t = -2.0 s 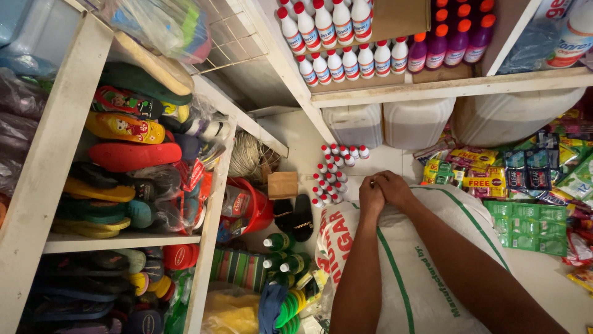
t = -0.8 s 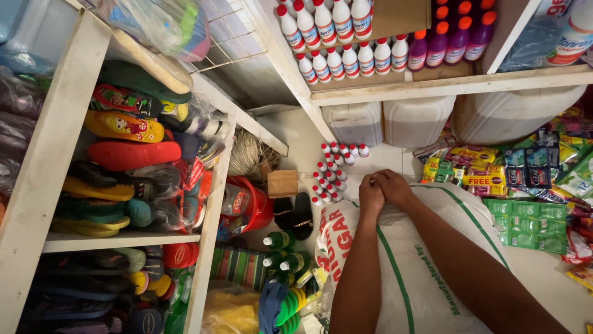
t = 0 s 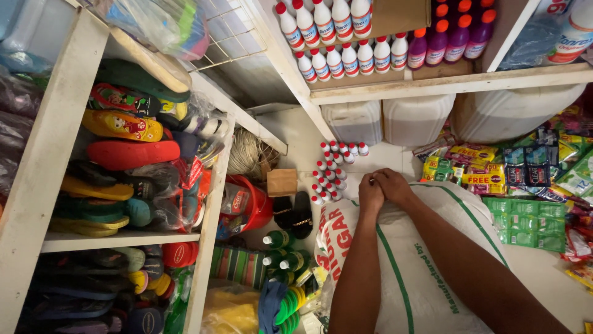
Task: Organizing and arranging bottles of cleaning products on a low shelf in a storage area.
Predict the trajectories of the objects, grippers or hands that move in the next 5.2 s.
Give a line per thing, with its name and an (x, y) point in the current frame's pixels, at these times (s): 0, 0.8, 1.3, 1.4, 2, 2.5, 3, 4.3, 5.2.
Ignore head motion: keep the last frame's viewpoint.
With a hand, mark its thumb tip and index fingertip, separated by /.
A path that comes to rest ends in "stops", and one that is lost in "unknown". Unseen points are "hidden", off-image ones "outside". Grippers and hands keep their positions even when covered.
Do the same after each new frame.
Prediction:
small white bleach bottle with red cap: hidden hidden hidden hidden hidden hidden (342, 199) (348, 198) (353, 161)
left hand: (377, 173)/(380, 174) (376, 173)/(379, 173) (376, 172)/(379, 173) (377, 172)/(380, 173) (375, 171)/(377, 171) (345, 163)/(344, 158) (336, 178)/(338, 171) (352, 203)/(352, 197) (348, 149)/(348, 155)
right hand: (373, 172)/(372, 173) (373, 173)/(373, 173) (373, 173)/(373, 174) (373, 172)/(372, 173) (370, 169)/(370, 168) (357, 167)/(351, 163) (355, 182)/(353, 181) (359, 201)/(356, 201) (368, 182)/(362, 160)

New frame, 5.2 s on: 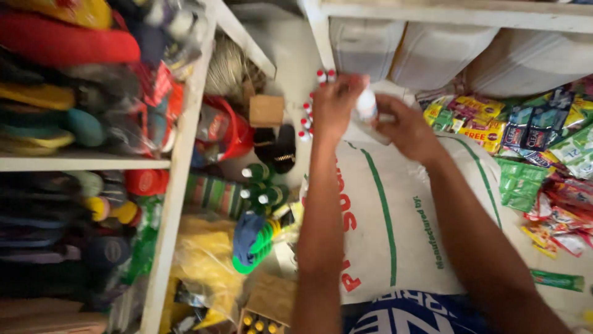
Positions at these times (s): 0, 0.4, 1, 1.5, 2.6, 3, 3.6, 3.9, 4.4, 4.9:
small white bleach bottle with red cap: (366, 100) (378, 112) stops
left hand: (362, 83)/(360, 91) (368, 117)/(365, 117) (368, 122)/(365, 118) stops
right hand: (376, 128)/(374, 101) (378, 136)/(379, 112) (379, 131)/(378, 110) (385, 125)/(381, 107) stops

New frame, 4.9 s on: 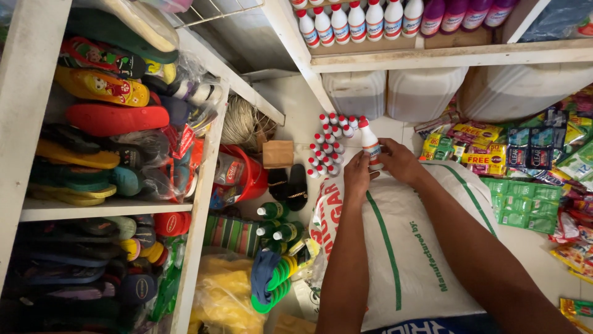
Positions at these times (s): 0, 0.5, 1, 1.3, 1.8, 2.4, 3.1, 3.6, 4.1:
small white bleach bottle with red cap: (371, 141) (370, 141) (370, 141) (370, 142) (371, 140) (406, 39) outside outside outside
left hand: (366, 153)/(364, 151) (366, 153)/(364, 150) (367, 157)/(364, 150) (368, 157)/(366, 150) (368, 156)/(365, 150) (397, 63)/(390, 53) outside outside outside
right hand: (381, 157)/(377, 142) (380, 156)/(376, 141) (378, 156)/(376, 142) (380, 157)/(376, 142) (381, 155)/(377, 141) (408, 64)/(411, 38) outside outside outside

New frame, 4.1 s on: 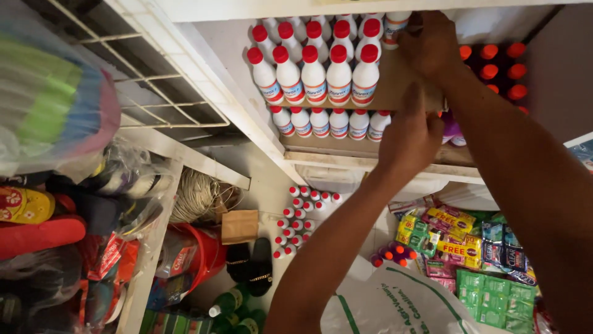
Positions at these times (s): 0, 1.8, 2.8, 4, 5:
small white bleach bottle with red cap: hidden hidden hidden (303, 258) (313, 271)
left hand: (433, 121)/(416, 83) (353, 246)/(354, 239) (352, 249)/(356, 244) (293, 262)/(293, 259) (308, 275)/(309, 269)
right hand: (404, 39)/(405, 20) outside (367, 273)/(362, 264) (321, 262)/(320, 257) (324, 268)/(319, 261)

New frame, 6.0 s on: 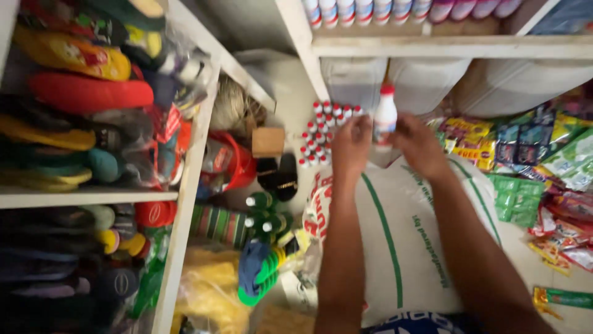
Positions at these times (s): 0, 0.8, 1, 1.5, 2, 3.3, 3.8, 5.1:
left hand: (370, 121)/(367, 120) (376, 137)/(374, 132) (374, 138)/(372, 132) stops

